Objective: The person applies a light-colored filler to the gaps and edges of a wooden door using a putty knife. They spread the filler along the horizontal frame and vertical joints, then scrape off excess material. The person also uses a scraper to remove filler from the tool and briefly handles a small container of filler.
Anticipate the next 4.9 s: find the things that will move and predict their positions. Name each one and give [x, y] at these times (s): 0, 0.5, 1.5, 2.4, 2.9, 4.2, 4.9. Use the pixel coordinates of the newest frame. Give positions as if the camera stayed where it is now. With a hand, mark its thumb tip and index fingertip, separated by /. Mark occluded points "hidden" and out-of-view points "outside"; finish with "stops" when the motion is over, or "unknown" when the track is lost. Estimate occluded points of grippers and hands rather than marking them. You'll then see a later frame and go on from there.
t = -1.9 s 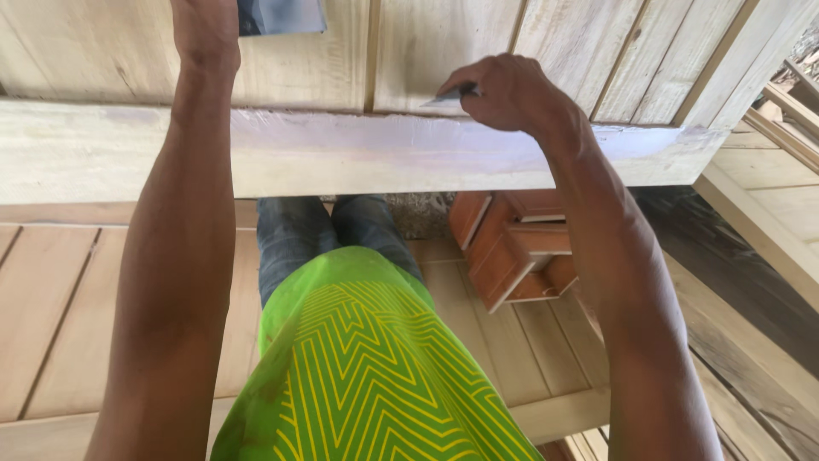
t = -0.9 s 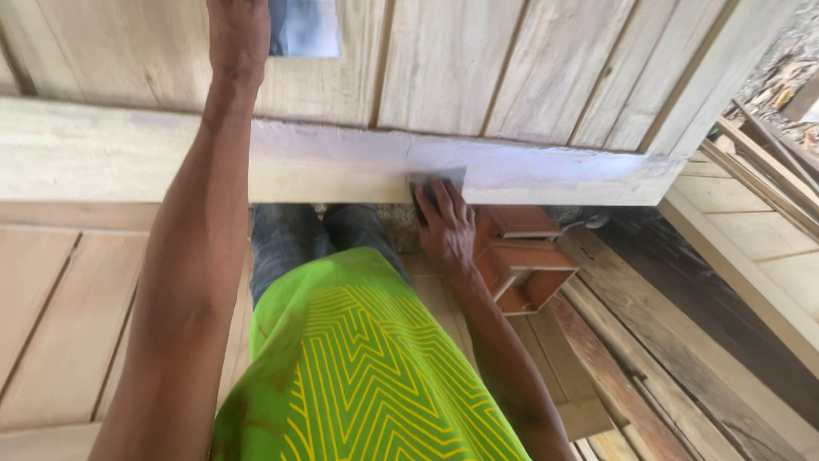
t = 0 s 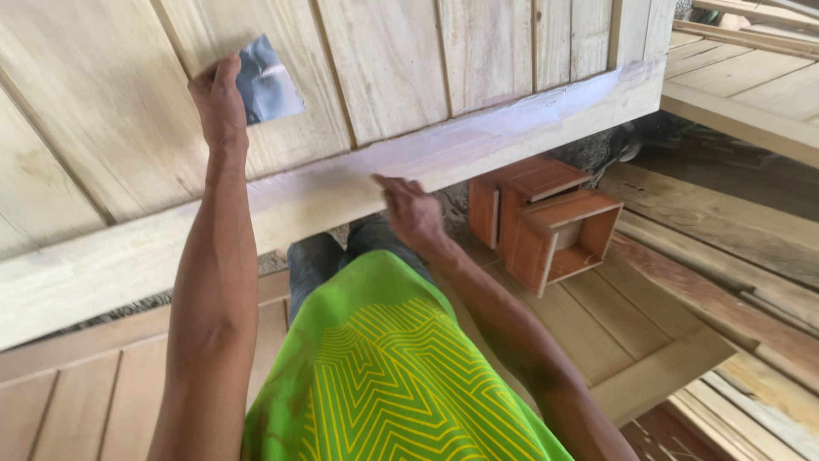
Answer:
shiny metal scraper blade with black grip: [266, 82] [267, 83] [188, 168] [426, 228] [615, 155] outside outside
dull gray scraper blade with black grip: [386, 186] [417, 149] [325, 178] [496, 246] [661, 163] outside outside
left hand: [231, 57]/[227, 91] [230, 56]/[226, 89] [142, 151]/[164, 141] [402, 209]/[421, 214] [597, 123]/[610, 120] outside outside
right hand: [388, 189]/[380, 174] [420, 154]/[419, 138] [323, 187]/[325, 172] [510, 269]/[528, 254] [663, 181]/[674, 167] outside outside

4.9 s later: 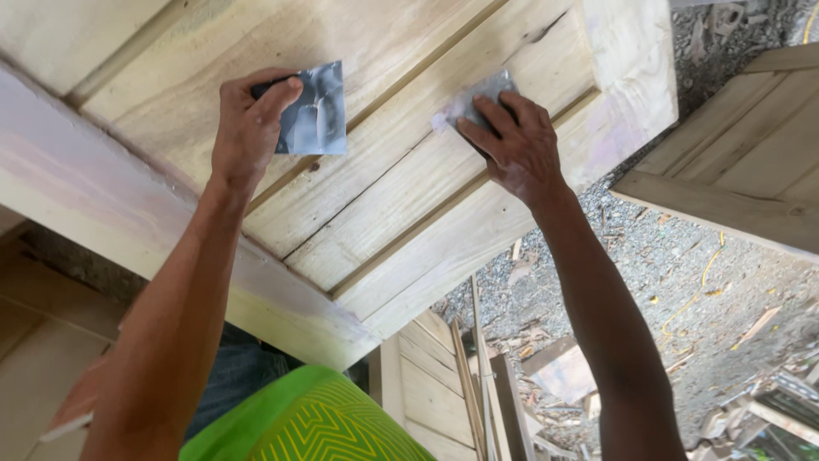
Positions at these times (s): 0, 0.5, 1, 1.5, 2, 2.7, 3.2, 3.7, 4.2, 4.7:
shiny metal scraper blade with black grip: [308, 110] [309, 109] [305, 113] [307, 107] [304, 104] [380, 220] [388, 206] [311, 70] [309, 73] [313, 67]
dull gray scraper blade with black grip: [481, 108] [491, 101] [493, 106] [448, 149] [468, 100] [414, 232] [450, 218] [487, 104] [490, 116] [474, 123]
left hand: [295, 84]/[304, 87] [296, 85]/[307, 85] [291, 80]/[300, 80] [292, 72]/[302, 74] [292, 75]/[304, 76] [366, 193]/[389, 187] [380, 191]/[396, 171] [295, 46]/[304, 39] [296, 46]/[301, 38] [299, 44]/[308, 36]
right hand: [484, 141]/[459, 123] [493, 145]/[472, 121] [499, 127]/[498, 101] [453, 188]/[431, 154] [463, 115]/[468, 94] [410, 262]/[415, 242] [444, 247]/[426, 232] [486, 136]/[466, 119] [507, 145]/[472, 127] [488, 156]/[462, 137]

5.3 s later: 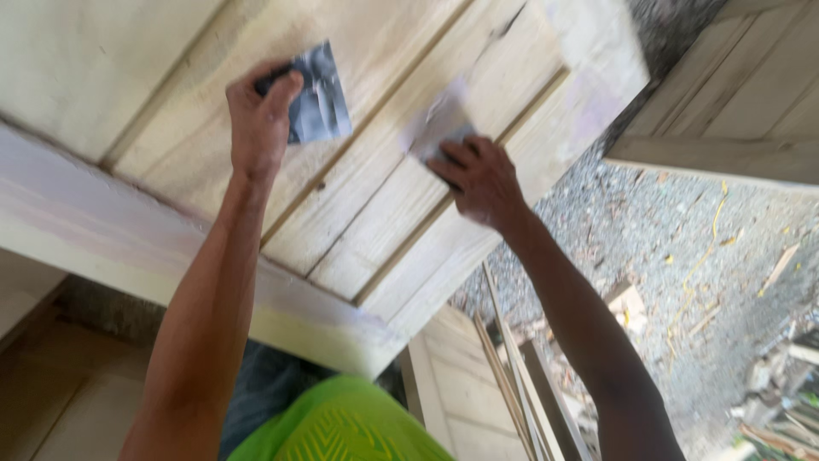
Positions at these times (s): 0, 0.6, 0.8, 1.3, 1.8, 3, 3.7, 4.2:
shiny metal scraper blade with black grip: [315, 96] [315, 96] [311, 114] [398, 247] [431, 294] [460, 376] [472, 352] [469, 397]
dull gray scraper blade with black grip: [443, 145] [425, 144] [395, 196] [442, 259] [498, 305] [494, 400] [498, 380] [495, 378]
left hand: [298, 76]/[306, 76] [305, 79]/[309, 71] [292, 102]/[302, 94] [385, 228]/[395, 217] [426, 283]/[433, 263] [448, 369]/[458, 358] [454, 360]/[454, 336] [474, 389]/[471, 368]
right hand: [457, 185]/[435, 165] [420, 181]/[406, 152] [405, 214]/[390, 191] [440, 279]/[442, 261] [537, 300]/[520, 299] [507, 412]/[501, 385] [514, 379]/[518, 366] [505, 379]/[506, 363]

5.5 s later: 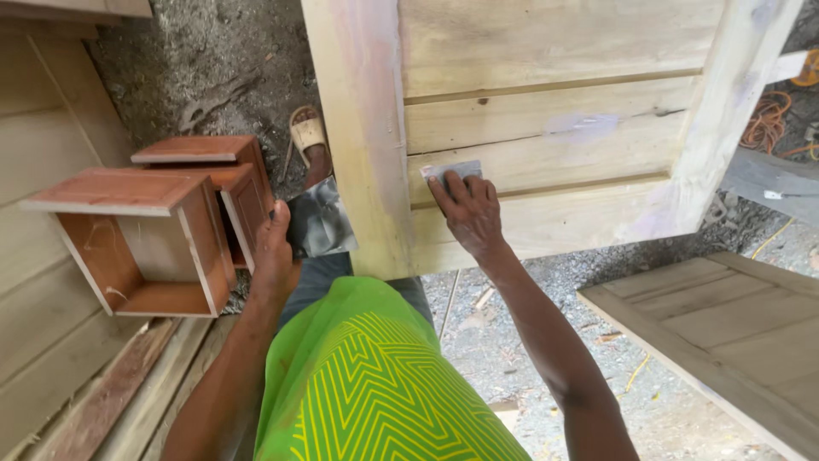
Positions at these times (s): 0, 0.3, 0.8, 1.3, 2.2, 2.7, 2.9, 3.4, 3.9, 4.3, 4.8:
shiny metal scraper blade with black grip: [319, 220] [309, 228] [314, 227] [318, 235] [336, 228] [353, 229] [356, 230] [397, 223] [445, 274] [455, 308] [458, 295]
dull gray scraper blade with black grip: [453, 177] [444, 169] [440, 166] [448, 169] [487, 167] [483, 174] [497, 166] [459, 245] [479, 262] [484, 283] [466, 335]
left hand: [278, 198]/[307, 207] [267, 209]/[300, 217] [272, 210]/[305, 218] [278, 211]/[309, 215] [303, 210]/[326, 214] [323, 208]/[344, 214] [335, 213]/[349, 213] [396, 204]/[408, 199] [443, 244]/[449, 240] [451, 278]/[464, 270] [458, 264]/[478, 261]
right hand: [448, 197]/[433, 176] [434, 184]/[425, 167] [434, 188]/[420, 169] [439, 186]/[430, 165] [474, 198]/[467, 165] [478, 198]/[467, 173] [481, 189]/[479, 160] [452, 272]/[463, 250] [497, 250]/[486, 236] [485, 278]/[488, 263] [480, 307]/[479, 287]

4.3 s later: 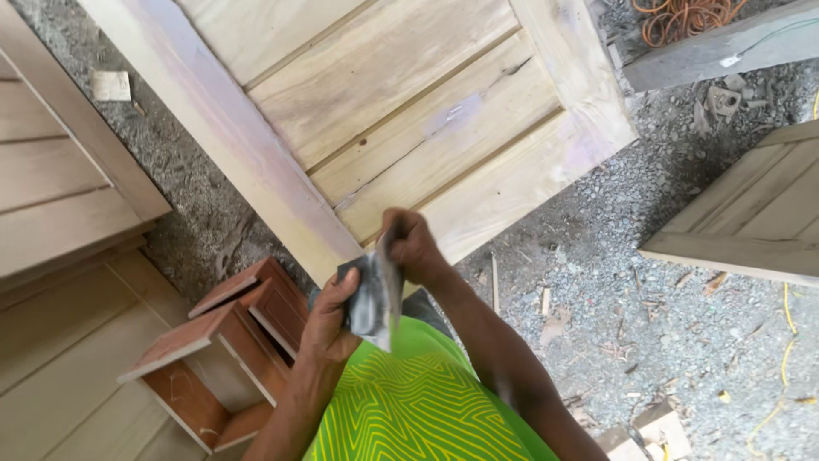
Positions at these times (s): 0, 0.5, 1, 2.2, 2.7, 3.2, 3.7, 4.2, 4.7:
shiny metal scraper blade with black grip: [367, 298] [339, 284] [363, 311] [342, 259] [354, 253] [365, 287] [344, 258] [348, 264] [344, 278]
dull gray scraper blade with black grip: [390, 269] [378, 315] [398, 294] [414, 292] [394, 283] [403, 280] [395, 287] [387, 277] [388, 285]
left hand: [346, 276]/[364, 266] [322, 261]/[343, 252] [347, 286]/[365, 272] [317, 270]/[327, 251] [337, 271]/[367, 263] [364, 290]/[376, 268] [324, 284]/[320, 252] [327, 297]/[333, 262] [326, 308]/[347, 270]
right hand: [383, 263]/[390, 252] [369, 286]/[378, 272] [386, 268]/[391, 259] [420, 286]/[421, 275] [397, 285]/[397, 271] [412, 273]/[414, 265] [403, 282]/[399, 272] [402, 263]/[396, 249] [398, 271]/[399, 263]

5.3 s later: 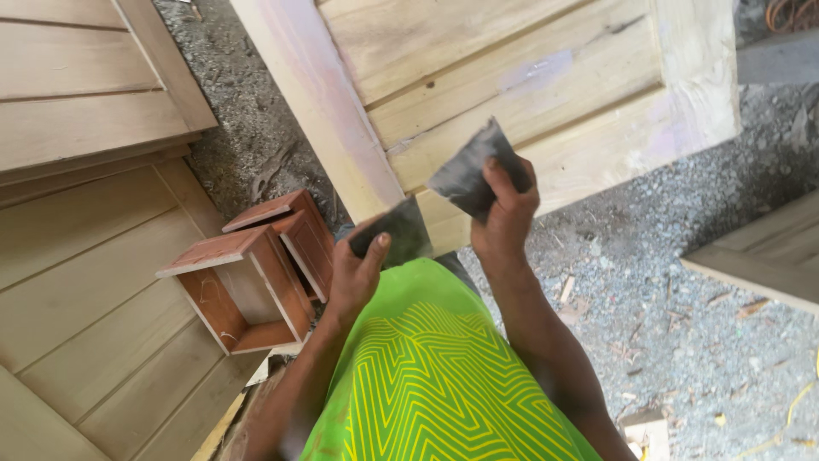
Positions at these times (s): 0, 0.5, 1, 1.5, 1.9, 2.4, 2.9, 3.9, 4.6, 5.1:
shiny metal scraper blade with black grip: [394, 233] [367, 206] [374, 218] [348, 242] [381, 230] [460, 199] [435, 191] [416, 231] [318, 198] [310, 248]
dull gray scraper blade with black grip: [476, 173] [433, 193] [427, 181] [392, 221] [442, 191] [519, 209] [472, 209] [504, 215] [469, 193] [450, 136]
left hand: [388, 235]/[391, 217] [354, 191]/[385, 179] [289, 227]/[387, 184] [362, 257]/[401, 234] [394, 259]/[388, 197] [506, 259]/[433, 139] [485, 253]/[407, 137] [391, 249]/[421, 181] [335, 210]/[312, 176] [323, 246]/[308, 235]
right hand: [492, 165]/[499, 156] [456, 191]/[466, 172] [424, 179]/[438, 155] [392, 222]/[396, 196] [454, 188]/[449, 169] [537, 267]/[543, 189] [483, 241]/[480, 191] [494, 218]/[495, 201] [475, 201]/[464, 187] [451, 150]/[433, 138]

